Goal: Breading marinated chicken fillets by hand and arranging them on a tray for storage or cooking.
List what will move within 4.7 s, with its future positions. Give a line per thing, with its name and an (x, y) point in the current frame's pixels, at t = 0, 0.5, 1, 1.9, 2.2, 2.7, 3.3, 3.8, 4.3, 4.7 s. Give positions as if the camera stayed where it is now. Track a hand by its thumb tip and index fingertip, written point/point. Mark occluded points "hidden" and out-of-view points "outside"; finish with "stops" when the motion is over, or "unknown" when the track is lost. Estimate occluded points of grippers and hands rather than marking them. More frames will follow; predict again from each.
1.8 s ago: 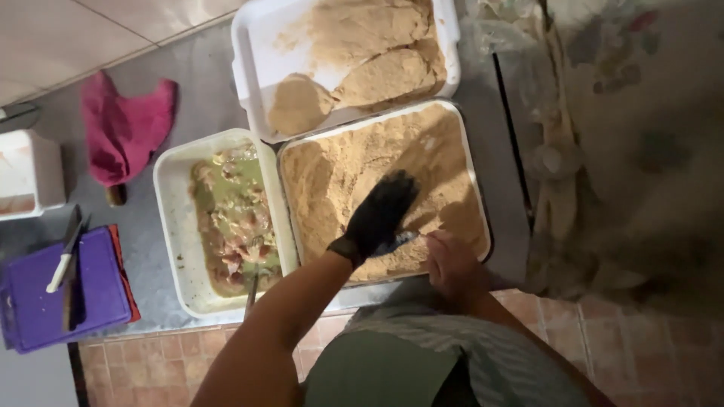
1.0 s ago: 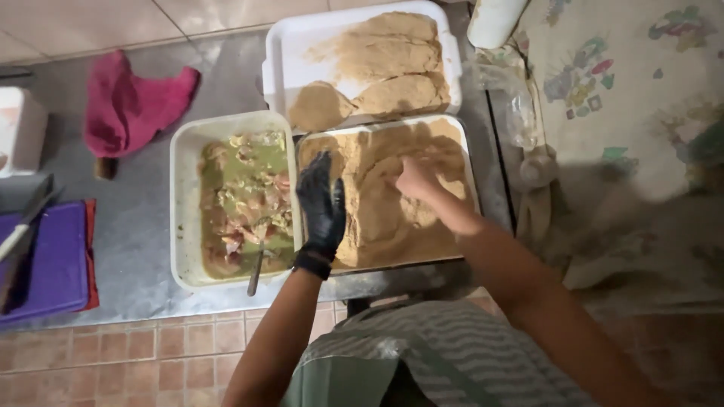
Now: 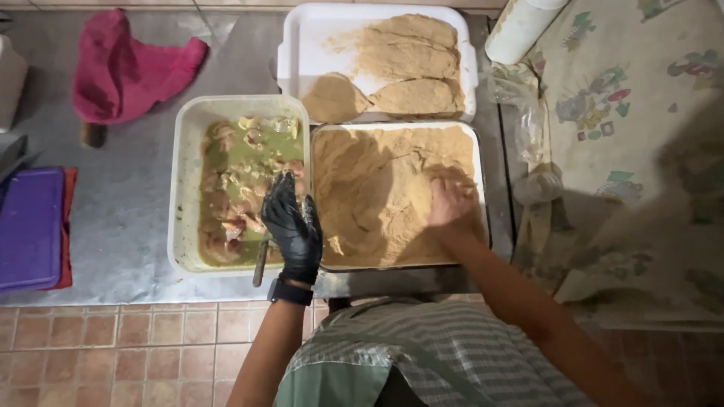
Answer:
metal fork with dark handle: (261, 258) (261, 258) (265, 232) hidden hidden (182, 201) (191, 207) hidden hidden hidden
left hand: (308, 197)/(290, 176) (342, 183)/(335, 160) (271, 243)/(255, 250) (241, 156)/(247, 162) (221, 162)/(224, 163) (181, 214)/(184, 215) (198, 215)/(196, 222) (232, 167)/(227, 172) (260, 170)/(264, 172) (263, 165)/(266, 166)
right hand: (425, 207)/(433, 181) (409, 167)/(415, 143) (353, 187)/(360, 145) (353, 201)/(351, 160) (345, 198)/(346, 158) (345, 194)/(348, 156) (345, 193)/(350, 156) (340, 198)/(349, 157) (315, 205)/(324, 175) (254, 234)/(266, 195)

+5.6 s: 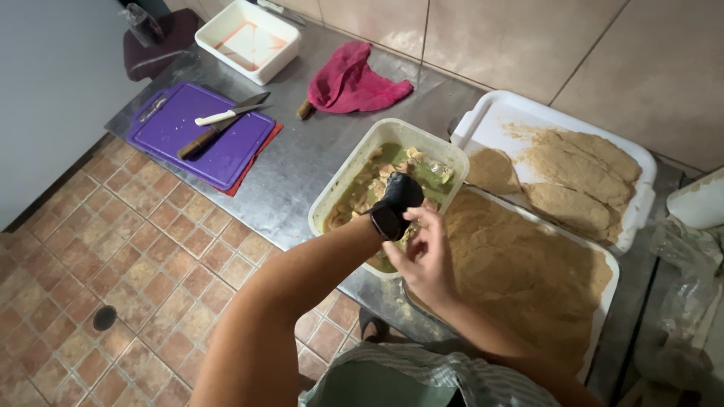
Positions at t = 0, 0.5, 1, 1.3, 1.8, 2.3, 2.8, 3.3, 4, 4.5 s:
metal fork with dark handle: hidden hidden (355, 187) (352, 228) (349, 224) (370, 198) (388, 176) (353, 184) (360, 200) (364, 200)
breaded chicken fillet: (509, 269) (509, 269) (509, 269) (509, 269) (509, 269) (509, 269) (509, 269) (509, 269) (509, 269) (491, 273)
marinated chicken fillet: hidden hidden (391, 182) (389, 182) (389, 182) (386, 179) (399, 185) (381, 165) (386, 179) (388, 182)
left hand: (400, 197)/(400, 197) (401, 198)/(399, 197) (349, 197)/(349, 193) (339, 230)/(338, 231) (342, 229)/(339, 230) (358, 174)/(354, 177) (382, 179)/(380, 173) (346, 191)/(347, 186) (357, 207)/(352, 208) (359, 209)/(357, 208)
right hand: (390, 240)/(413, 213) (461, 251)/(480, 227) (455, 251)/(477, 229) (455, 251)/(477, 230) (456, 250)/(476, 231) (455, 253)/(475, 233) (454, 249)/(474, 229) (449, 252)/(468, 231) (492, 272)/(507, 246) (501, 276)/(516, 267)

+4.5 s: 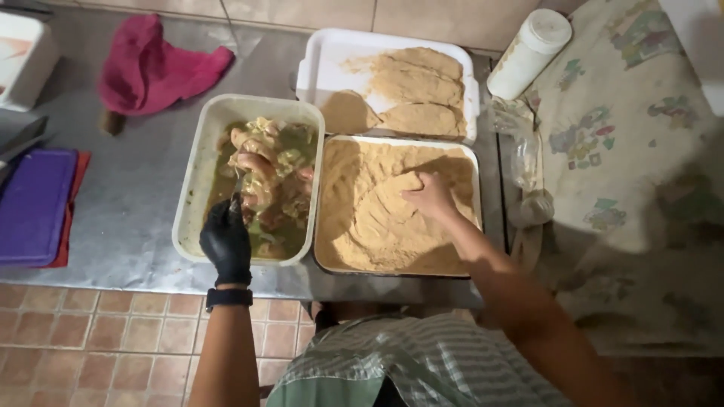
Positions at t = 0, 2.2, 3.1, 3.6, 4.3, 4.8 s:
metal fork with dark handle: (238, 190) (212, 207) (220, 206) (221, 209) (227, 214) (343, 195)
breaded chicken fillet: (390, 201) (419, 62) (424, 58) stops
marinated chicken fillet: (253, 159) (228, 166) (237, 169) (238, 173) (242, 176) (371, 164)
left hand: (236, 202)/(234, 202) (218, 223)/(214, 220) (220, 226)/(220, 222) (223, 231)/(222, 228) (229, 226)/(227, 224) (337, 206)/(336, 204)
right hand: (400, 200)/(408, 186) (457, 77)/(465, 69) (343, 232)/(359, 225) (387, 197)/(382, 176) (371, 214)/(377, 177) (399, 194)/(404, 192)

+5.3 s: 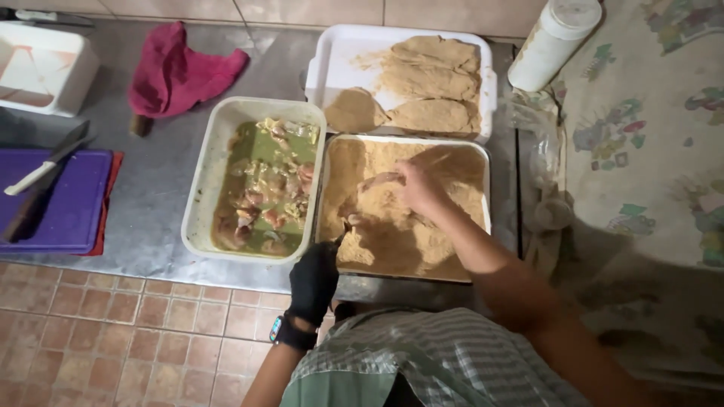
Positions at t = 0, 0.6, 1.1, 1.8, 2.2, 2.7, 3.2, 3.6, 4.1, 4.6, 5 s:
metal fork with dark handle: (342, 235) (337, 246) (340, 252) (337, 254) (337, 253) (331, 252) (257, 217) (269, 232) (264, 240) stops
marinated chicken fillet: (377, 197) (368, 211) (365, 220) (360, 222) (361, 220) (373, 214) (368, 197) (385, 210) (388, 202) stops
left hand: (334, 246)/(334, 247) (331, 264)/(327, 263) (336, 268)/(331, 271) (332, 263)/(330, 266) (330, 266)/(330, 268) (327, 283)/(325, 267) (262, 226)/(257, 237) (269, 238)/(257, 239) (256, 240)/(239, 230) (243, 241)/(234, 232) (245, 237)/(239, 230)
right hand: (393, 192)/(395, 182) (383, 180)/(392, 171) (394, 232)/(407, 210) (371, 227)/(377, 215) (374, 225)/(379, 214) (389, 218)/(395, 215) (366, 200)/(372, 192) (393, 252)/(407, 202) (385, 192)/(398, 179) (397, 193)/(401, 172) (394, 211)/(389, 195)

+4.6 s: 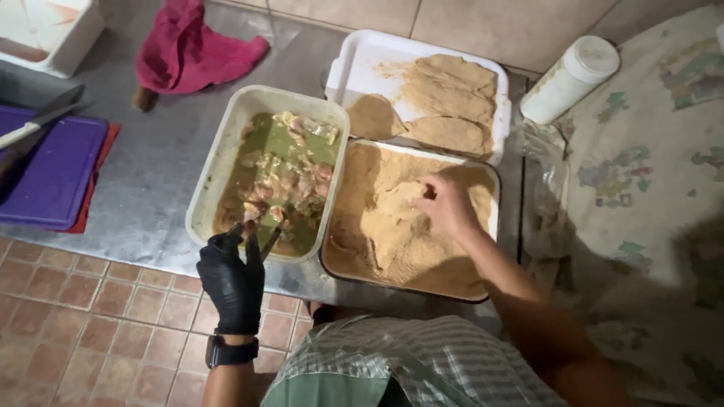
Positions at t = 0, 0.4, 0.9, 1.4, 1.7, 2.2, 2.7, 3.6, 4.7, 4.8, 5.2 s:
marinated chicken fillet: (402, 215) (407, 212) (410, 212) (410, 212) (410, 212) (410, 212) (410, 212) (434, 211) (397, 218) stops
left hand: (250, 238)/(242, 227) (254, 234)/(248, 226) (281, 230)/(280, 218) (434, 234)/(438, 203) (408, 207)/(406, 174) (431, 219)/(442, 185) (441, 246)/(462, 204) (323, 193)/(315, 169) (380, 195)/(388, 174) (401, 190)/(412, 170) (418, 200)/(434, 175)
right hand: (412, 207)/(417, 186) (408, 225)/(405, 208) (431, 206)/(453, 213) (443, 222)/(442, 202) (448, 255)/(446, 243) (444, 263)/(443, 254) (449, 259)/(452, 246) (425, 189)/(427, 186) (408, 199)/(399, 186) (421, 208)/(416, 192) (444, 274)/(443, 258)

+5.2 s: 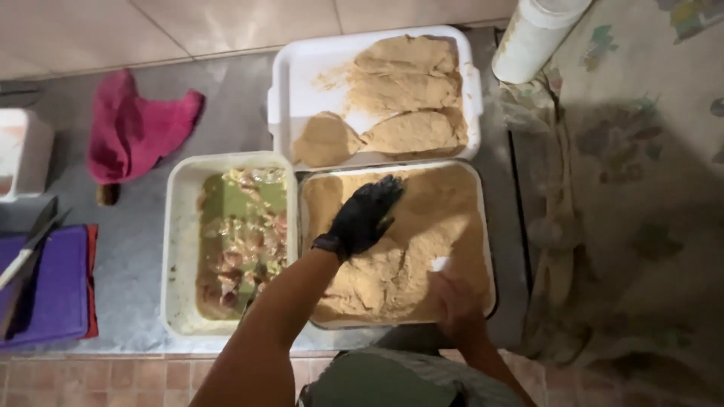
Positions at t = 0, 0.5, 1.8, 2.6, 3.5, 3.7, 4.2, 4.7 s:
marinated chicken fillet: (379, 237) (379, 237) (419, 223) (410, 235) (410, 235) (410, 235) (410, 235) (420, 238)
left hand: (393, 218)/(402, 188) (427, 237)/(425, 196) (271, 260)/(243, 243) (273, 266)/(251, 246) (459, 227)/(465, 190) (464, 231)/(465, 198) (458, 236)/(462, 203) (288, 251)/(284, 229)
right hand: (438, 293)/(433, 276) (429, 292)/(423, 275) (405, 258)/(400, 249) (356, 246)/(371, 234) (440, 302)/(437, 279) (441, 298)/(438, 279) (447, 272)/(454, 256) (423, 234)/(427, 215)

